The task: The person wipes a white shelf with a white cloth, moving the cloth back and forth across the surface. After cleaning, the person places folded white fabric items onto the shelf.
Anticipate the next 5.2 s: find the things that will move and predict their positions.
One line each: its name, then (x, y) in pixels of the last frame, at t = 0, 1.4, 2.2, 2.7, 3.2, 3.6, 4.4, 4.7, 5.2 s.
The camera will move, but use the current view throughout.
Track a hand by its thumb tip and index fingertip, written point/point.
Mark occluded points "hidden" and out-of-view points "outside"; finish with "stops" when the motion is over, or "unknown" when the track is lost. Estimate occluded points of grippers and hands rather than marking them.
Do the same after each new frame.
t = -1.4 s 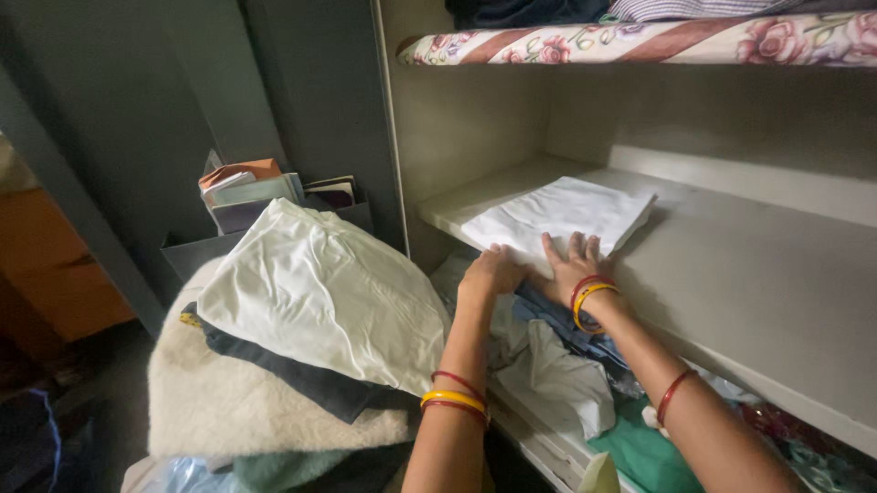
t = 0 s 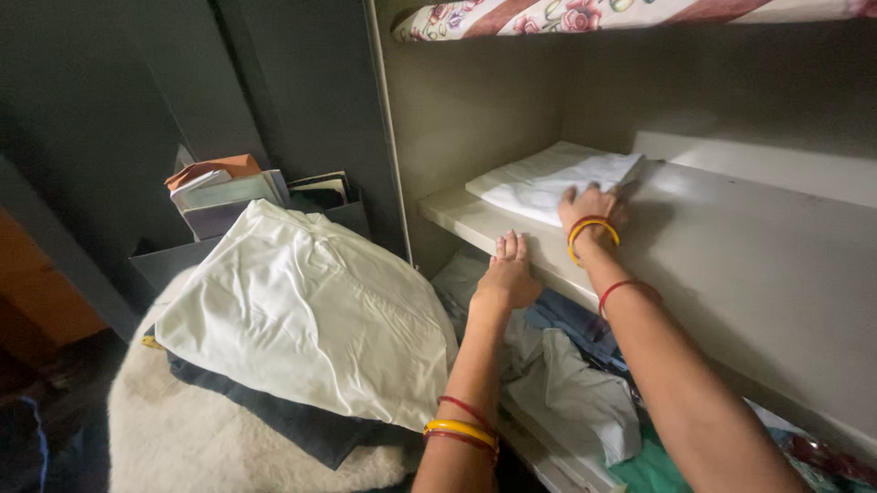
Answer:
loosely folded wrinkled white garment: (310, 312) (310, 312) (310, 312) (310, 312) (275, 309) (328, 299) (510, 199) (529, 236) (628, 233)
left hand: (531, 281)/(518, 233) (527, 283)/(518, 238) (514, 273)/(496, 236) (363, 224)/(320, 198) (284, 207)/(217, 218) (261, 202)/(238, 219) (436, 204)/(435, 232) (471, 234)/(460, 227) (504, 227)/(486, 213)
right hand: (567, 186)/(588, 188) (552, 210)/(563, 201) (534, 188)/(539, 192) (374, 292)/(374, 281) (295, 233)/(245, 192) (322, 286)/(324, 264) (551, 159)/(511, 167) (590, 176)/(574, 180) (687, 211)/(688, 201)

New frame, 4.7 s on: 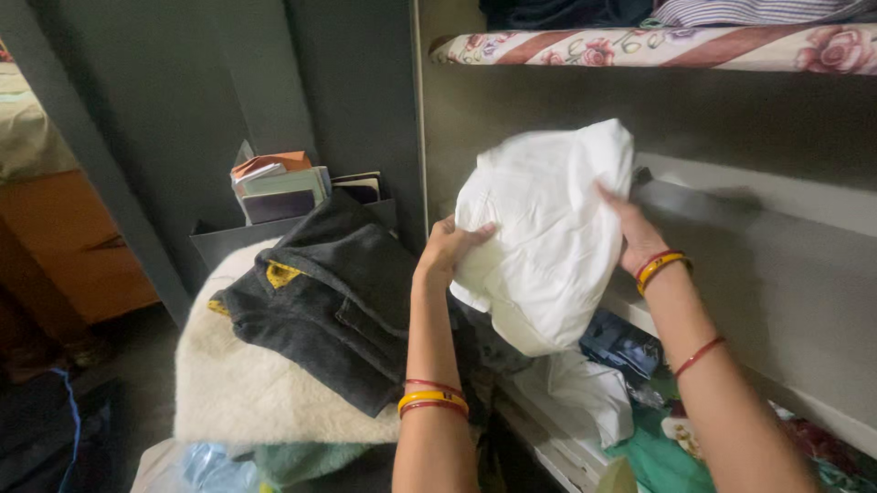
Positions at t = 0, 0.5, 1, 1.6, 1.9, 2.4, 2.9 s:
loosely folded wrinkled white garment: (543, 233) (626, 240) (619, 245) (672, 208) (639, 248) (631, 247) (670, 206)
left hand: (494, 228)/(482, 223) (521, 224)/(504, 213) (551, 258)/(542, 236) (542, 259)/(540, 219) (539, 263)/(533, 227) (537, 264)/(530, 230) (552, 277)/(533, 234)
right hand: (598, 184)/(583, 187) (678, 221)/(680, 214) (662, 230)/(676, 231) (717, 208)/(706, 201) (688, 233)/(687, 228) (685, 244)/(693, 235) (704, 214)/(699, 204)

